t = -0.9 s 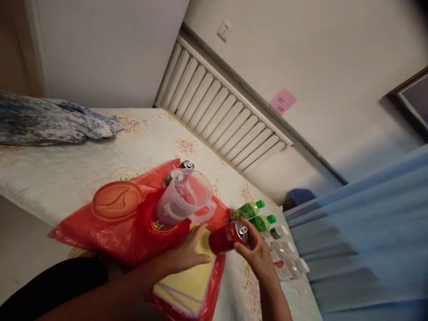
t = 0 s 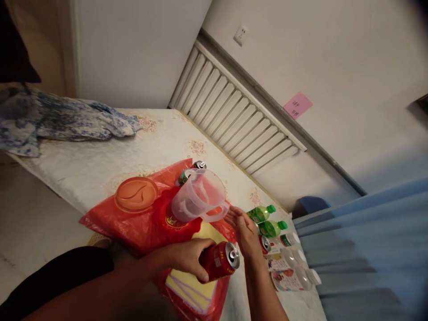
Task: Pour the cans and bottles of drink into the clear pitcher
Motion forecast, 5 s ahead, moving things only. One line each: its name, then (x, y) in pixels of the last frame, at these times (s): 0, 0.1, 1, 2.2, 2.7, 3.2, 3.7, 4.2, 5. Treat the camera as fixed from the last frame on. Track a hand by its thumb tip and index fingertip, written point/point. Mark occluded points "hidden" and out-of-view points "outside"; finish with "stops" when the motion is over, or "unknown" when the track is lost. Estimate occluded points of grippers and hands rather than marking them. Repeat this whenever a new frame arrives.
red drink can: (219, 259) (219, 262) (215, 258) (204, 208) stops
clear plastic pitcher: (198, 198) (198, 197) (229, 187) (252, 239) (251, 238) (252, 235) stops
left hand: (205, 285)/(216, 256) (203, 286)/(215, 257) (196, 281)/(214, 253) (196, 224)/(203, 204) (196, 224)/(203, 204) (197, 224)/(204, 206) stops
right hand: (238, 214)/(230, 209) (231, 210)/(221, 210) (268, 189)/(272, 205) (284, 218)/(280, 213) (277, 213)/(275, 210) (271, 207)/(270, 205) (267, 206)/(266, 203) (265, 204)/(264, 202) (264, 204)/(264, 203)

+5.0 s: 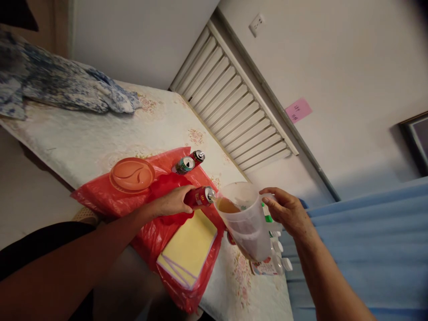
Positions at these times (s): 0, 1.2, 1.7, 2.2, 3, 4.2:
red drink can: (200, 197) (200, 197) (199, 198) (200, 198) (200, 199) (197, 188)
clear plastic pitcher: (244, 220) (245, 221) (245, 221) (245, 221) (244, 222) (233, 213)
left hand: (193, 211)/(200, 195) (193, 212)/(199, 196) (193, 211)/(199, 197) (192, 212)/(199, 197) (192, 212)/(199, 198) (190, 202)/(196, 185)
right hand: (261, 197)/(259, 196) (261, 197)/(259, 197) (261, 197)/(259, 197) (261, 198)/(259, 198) (259, 199)/(258, 198) (271, 196)/(263, 199)

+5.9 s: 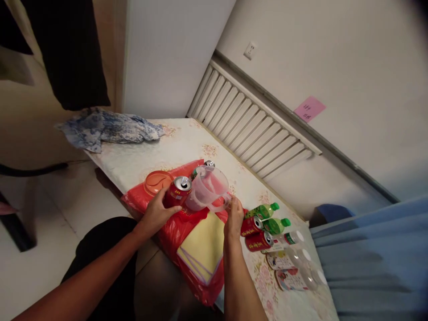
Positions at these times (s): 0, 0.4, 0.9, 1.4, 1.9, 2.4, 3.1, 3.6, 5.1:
red drink can: (177, 193) (208, 231) (238, 272) (267, 270) (276, 260) (274, 256) stops
left hand: (180, 204)/(173, 186) (206, 251)/(206, 221) (226, 294)/(237, 259) (215, 236)/(216, 228) stops
right hand: (235, 198)/(228, 198) (215, 253)/(221, 228) (231, 287)/(234, 260) (261, 271)/(265, 267) (270, 258)/(275, 256) (266, 256)/(274, 253) (264, 259)/(269, 256) stops

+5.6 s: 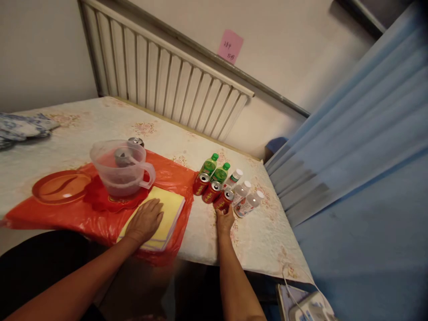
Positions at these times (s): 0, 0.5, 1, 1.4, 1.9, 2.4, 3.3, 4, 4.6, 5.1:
dark red can with black top band: (135, 144) (135, 144) (135, 144) (135, 144) (135, 144) (135, 144) (135, 144) (135, 144) (133, 149) (160, 151)
right hand: (218, 207)/(225, 202) (218, 206)/(225, 201) (219, 207)/(224, 202) (218, 207)/(225, 202) (218, 207)/(224, 202) (218, 207)/(224, 202) (218, 218)/(219, 219) (183, 179)/(181, 179) (135, 157)/(122, 144) (161, 155)/(153, 143)

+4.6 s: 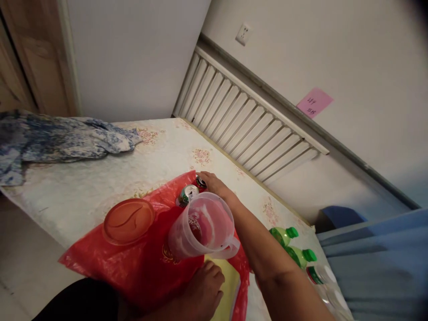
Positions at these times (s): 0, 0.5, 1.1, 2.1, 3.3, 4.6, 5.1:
clear plastic pitcher: (202, 227) (202, 227) (202, 227) (199, 229) (274, 265) hidden (252, 279)
dark red can with black top band: (200, 183) (230, 197) (245, 299) (223, 317) (208, 246) (200, 234) (200, 234)
left hand: (220, 294)/(225, 291) (219, 290)/(228, 278) outside/(231, 266) outside/(225, 304) (196, 272)/(212, 236) (189, 256)/(202, 224) (190, 257)/(202, 226)
right hand: (200, 192)/(193, 175) (231, 204)/(228, 187) outside/(249, 276) (232, 248)/(223, 257) (330, 256)/(342, 284) unknown

